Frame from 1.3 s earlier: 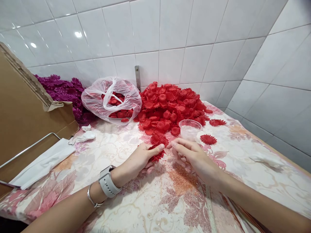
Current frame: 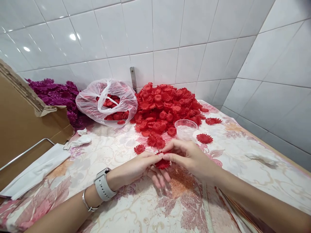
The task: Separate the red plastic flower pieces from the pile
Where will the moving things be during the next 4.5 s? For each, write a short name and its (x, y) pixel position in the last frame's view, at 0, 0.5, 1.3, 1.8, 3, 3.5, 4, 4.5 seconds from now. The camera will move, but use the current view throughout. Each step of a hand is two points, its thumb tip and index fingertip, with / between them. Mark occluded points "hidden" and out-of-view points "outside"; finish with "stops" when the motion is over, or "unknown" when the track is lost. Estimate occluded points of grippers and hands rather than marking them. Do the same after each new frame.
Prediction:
stack of red plastic flower pieces: (162, 161) (161, 157) (157, 152) (157, 150) (166, 153) (169, 152) (172, 155) (170, 150)
red plastic flower piece: (185, 144) (185, 144) (177, 141) hidden hidden hidden hidden hidden
left hand: (165, 156)/(171, 175) (161, 159)/(160, 175) (163, 150)/(171, 160) (163, 146)/(166, 155) (162, 153)/(164, 156) (162, 149)/(162, 153) (167, 158)/(167, 159) (152, 142)/(154, 146)
right hand: (163, 155)/(165, 158) (162, 162)/(160, 159) (172, 139)/(177, 146) (165, 150)/(162, 149) (161, 152)/(157, 151) (164, 148)/(167, 156) (163, 147)/(172, 159) (165, 144)/(166, 153)

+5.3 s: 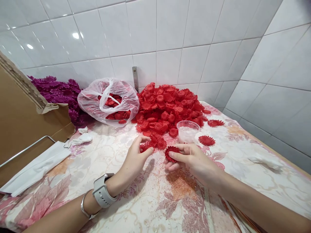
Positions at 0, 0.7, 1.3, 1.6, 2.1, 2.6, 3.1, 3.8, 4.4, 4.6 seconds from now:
stack of red plastic flower pieces: (172, 154) (176, 159) (169, 158) (167, 156) (173, 149) (174, 152) (172, 163) (170, 151) (169, 153) (171, 155)
red plastic flower piece: hidden hidden (157, 149) (150, 143) (147, 147) hidden hidden hidden hidden hidden
left hand: (152, 148)/(152, 141) (168, 157)/(167, 149) (154, 145)/(156, 148) (151, 147)/(152, 134) (151, 148)/(155, 142) (160, 149)/(163, 148) (165, 158)/(168, 160) (155, 149)/(156, 142) (166, 154)/(167, 149) (167, 156)/(170, 150)
right hand: (164, 152)/(167, 158) (164, 147)/(176, 165) (162, 154)/(165, 160) (162, 154)/(161, 157) (165, 148)/(168, 157) (165, 146)/(174, 162) (162, 151)/(171, 166) (164, 149)/(165, 156) (163, 151)/(169, 163) (164, 148)/(172, 164)

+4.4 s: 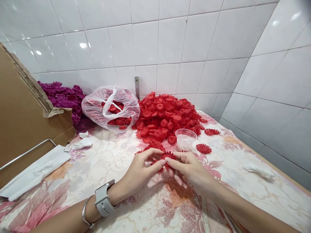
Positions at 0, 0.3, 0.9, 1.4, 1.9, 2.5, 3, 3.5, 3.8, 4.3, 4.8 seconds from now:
left hand: (166, 160)/(167, 156) (166, 163)/(169, 157) (160, 155)/(158, 160) (165, 165)/(167, 157) (161, 157)/(160, 161) (154, 150)/(156, 152) (160, 154)/(161, 155) (164, 160)/(163, 158) (165, 162)/(165, 153) (166, 163)/(164, 158) (164, 164)/(167, 157)
right hand: (163, 157)/(168, 169) (164, 155)/(171, 170) (160, 164)/(160, 166) (162, 157)/(166, 171) (160, 161)/(161, 169) (165, 154)/(163, 164) (163, 159)/(161, 166) (162, 157)/(164, 170) (162, 157)/(166, 170) (163, 155)/(165, 169) (163, 158)/(163, 165)

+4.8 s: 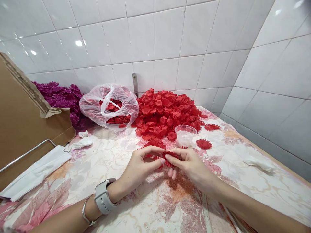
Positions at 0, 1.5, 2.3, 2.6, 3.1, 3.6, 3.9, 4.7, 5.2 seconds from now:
stack of red plastic flower pieces: (170, 159) (175, 160) (170, 155) (173, 149) (172, 153) (171, 157) stops
left hand: (164, 161)/(166, 154) (168, 162)/(167, 157) (157, 152)/(156, 156) (150, 143)/(151, 143) (155, 152)/(158, 149) (166, 159)/(167, 158) (159, 151)/(159, 149) (157, 148)/(158, 148) (160, 151)/(161, 151)
right hand: (163, 155)/(163, 162) (163, 151)/(176, 169) (165, 150)/(166, 161) (169, 145)/(167, 154) (165, 152)/(167, 159) (165, 151)/(175, 167) (164, 154)/(160, 157) (165, 155)/(161, 154) (163, 154)/(171, 167)

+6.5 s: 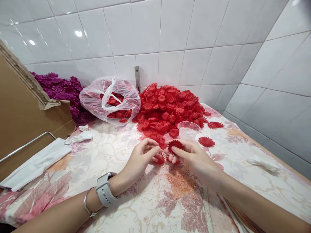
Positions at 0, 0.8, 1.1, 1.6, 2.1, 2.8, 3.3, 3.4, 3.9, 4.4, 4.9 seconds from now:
stack of red plastic flower pieces: (176, 148) (176, 153) (173, 156) (172, 154) (173, 154) (169, 157) (171, 154) (171, 155) (174, 149) (181, 140) (177, 152)
red plastic flower piece: hidden hidden hidden hidden hidden hidden hidden hidden (159, 147) (156, 146) (160, 156)
left hand: (162, 146)/(159, 147) (162, 146)/(160, 149) (169, 158)/(167, 157) (164, 153)/(165, 150) (164, 150)/(163, 150) (166, 154)/(163, 155) (167, 151)/(163, 150) (169, 155)/(162, 154) (164, 147)/(159, 151) (160, 145)/(159, 147) (169, 159)/(161, 162)
right hand: (168, 147)/(168, 151) (167, 147)/(183, 163) (166, 148)/(177, 167) (165, 153)/(165, 160) (165, 150)/(183, 174) (163, 153)/(172, 170) (166, 154)/(177, 169) (166, 154)/(177, 168) (170, 145)/(170, 162) (181, 137)/(173, 141) (166, 153)/(165, 155)

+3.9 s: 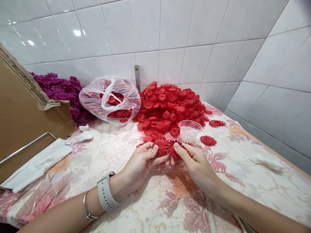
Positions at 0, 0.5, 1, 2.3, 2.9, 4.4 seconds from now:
stack of red plastic flower pieces: (175, 149) (183, 139) (179, 152) (181, 153) (180, 152) (173, 174)
red plastic flower piece: (160, 147) (157, 146) (161, 156) (170, 157) (164, 151) (165, 156)
left hand: (165, 147)/(160, 150) (161, 145)/(160, 147) (170, 159)/(162, 162) (170, 157)/(169, 158) (166, 152)/(164, 154) (177, 162)/(176, 155)
right hand: (171, 144)/(171, 161) (182, 136)/(175, 140) (167, 152)/(166, 154) (165, 156)/(173, 161) (169, 154)/(169, 157) (168, 155)/(162, 136)

